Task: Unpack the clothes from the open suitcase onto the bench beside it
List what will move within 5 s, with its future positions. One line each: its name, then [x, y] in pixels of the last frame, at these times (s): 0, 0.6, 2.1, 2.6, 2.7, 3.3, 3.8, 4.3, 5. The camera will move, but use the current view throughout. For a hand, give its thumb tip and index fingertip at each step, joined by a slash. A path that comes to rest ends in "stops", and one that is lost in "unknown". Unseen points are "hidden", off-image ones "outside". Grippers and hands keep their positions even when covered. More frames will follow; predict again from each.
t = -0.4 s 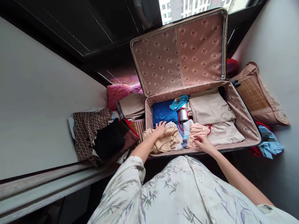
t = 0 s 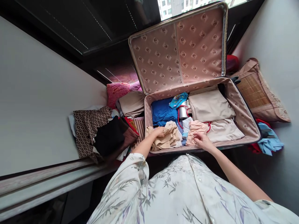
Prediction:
tan folded shorts: [164, 136] [165, 137] hidden hidden hidden [133, 106] stops
beige folded trousers: [210, 106] [210, 106] [210, 106] [210, 106] [210, 106] [210, 106] [212, 105] [213, 104] [215, 102]
right hand: [194, 139]/[192, 136] [194, 139]/[192, 136] [195, 138]/[195, 135] [195, 139]/[195, 136] [194, 138]/[194, 135] [199, 107]/[204, 105] [200, 105]/[201, 104] [207, 119]/[202, 109] [213, 119]/[203, 111]

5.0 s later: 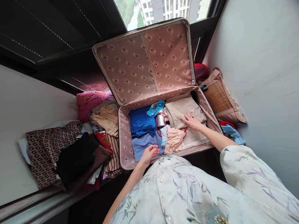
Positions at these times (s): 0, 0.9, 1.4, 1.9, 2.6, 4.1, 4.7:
peach ruffled garment: [174, 140] [176, 140] [185, 136] [197, 131] [169, 140] hidden [234, 141]
pale blue and white cloth bundle: [164, 135] [164, 135] [164, 135] [171, 139] [170, 129] [234, 131] [234, 131]
left hand: [159, 147]/[157, 147] [174, 138]/[175, 138] [162, 136]/[160, 136] [170, 141]/[166, 139] [169, 141]/[170, 137] [160, 141]/[161, 140] [162, 140]/[163, 139]
right hand: [190, 125]/[181, 118] [177, 140]/[168, 138] unknown

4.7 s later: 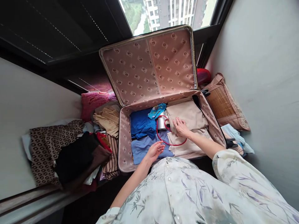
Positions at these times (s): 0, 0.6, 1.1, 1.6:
beige folded trousers: [187, 116] [186, 115] [174, 123] [173, 137]
left hand: [162, 143]/[163, 142] [164, 142]/[164, 141] [156, 129]/[166, 131] [164, 142]/[162, 139]

